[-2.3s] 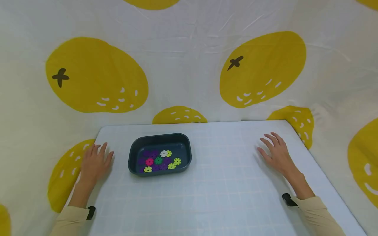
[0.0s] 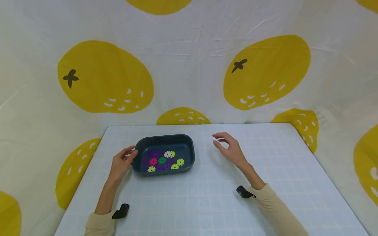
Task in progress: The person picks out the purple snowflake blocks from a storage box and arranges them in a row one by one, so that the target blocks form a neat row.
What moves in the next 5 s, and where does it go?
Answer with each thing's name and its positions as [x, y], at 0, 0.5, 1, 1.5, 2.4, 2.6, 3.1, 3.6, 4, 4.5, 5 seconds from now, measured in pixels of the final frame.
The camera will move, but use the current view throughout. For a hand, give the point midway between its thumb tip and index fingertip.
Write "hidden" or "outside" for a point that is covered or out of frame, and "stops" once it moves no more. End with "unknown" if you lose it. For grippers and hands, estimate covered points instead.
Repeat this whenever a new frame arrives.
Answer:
purple snowflake block: [171, 161] [171, 161] [171, 161] [171, 161] [171, 161] [171, 160] [171, 160] [172, 159] [173, 151] [180, 141] [193, 136]
right hand: [213, 140] [200, 140] [186, 142] [174, 148] [168, 162] [169, 163] [169, 164] [169, 160] [171, 152] [180, 141] [194, 135]

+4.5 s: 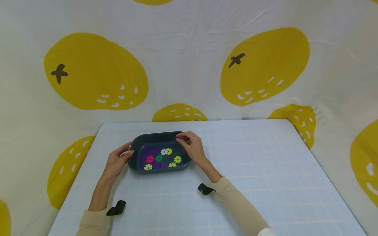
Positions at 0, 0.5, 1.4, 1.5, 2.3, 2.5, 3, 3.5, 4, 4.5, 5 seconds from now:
purple snowflake block: [177, 138] [189, 133] [198, 137] [198, 138] stops
right hand: [176, 138] [190, 132] [199, 135] [198, 136] [198, 139] [198, 138] [193, 134] [175, 139] [163, 154] [161, 165] [162, 168]

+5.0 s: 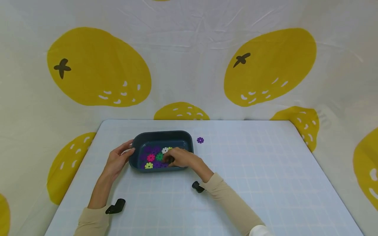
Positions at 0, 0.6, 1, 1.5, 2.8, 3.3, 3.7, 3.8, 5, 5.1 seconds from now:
purple snowflake block: [165, 164] [165, 156] [169, 146] [179, 138] [207, 136] [209, 140] stops
right hand: [163, 167] [162, 156] [167, 146] [179, 139] [208, 135] [209, 138] [209, 139] [209, 139] [208, 136] [206, 134]

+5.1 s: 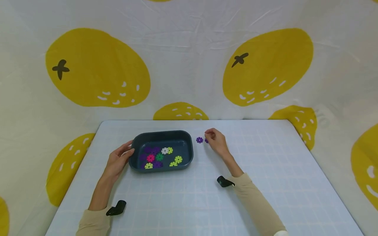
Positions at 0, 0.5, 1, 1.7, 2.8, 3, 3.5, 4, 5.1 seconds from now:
right hand: [205, 134] [188, 135] [174, 142] [159, 154] [157, 167] [157, 168] [159, 166] [156, 167] [158, 163]

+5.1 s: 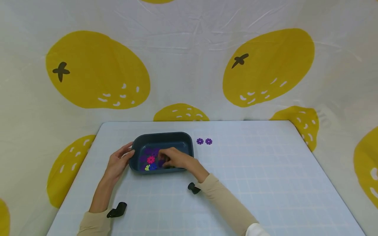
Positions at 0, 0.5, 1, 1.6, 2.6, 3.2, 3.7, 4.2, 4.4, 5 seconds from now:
purple snowflake block: [161, 162] [170, 150] [185, 138] [206, 136] [217, 141] stops
right hand: [158, 164] [168, 151] [184, 138] [206, 134] [219, 139] [218, 139] [209, 136] [189, 135] [182, 136] [165, 143]

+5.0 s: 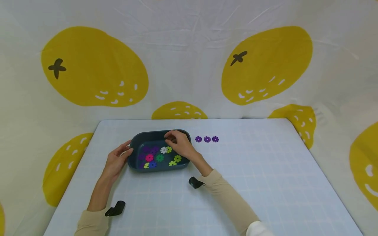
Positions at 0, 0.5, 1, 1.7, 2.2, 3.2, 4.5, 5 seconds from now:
purple snowflake block: [155, 150] [155, 150] [154, 150] [154, 152] [159, 152] [179, 137] [219, 133] [224, 136]
right hand: [164, 141] [155, 146] [150, 153] [151, 155] [157, 151] [178, 138] [218, 131] [225, 135]

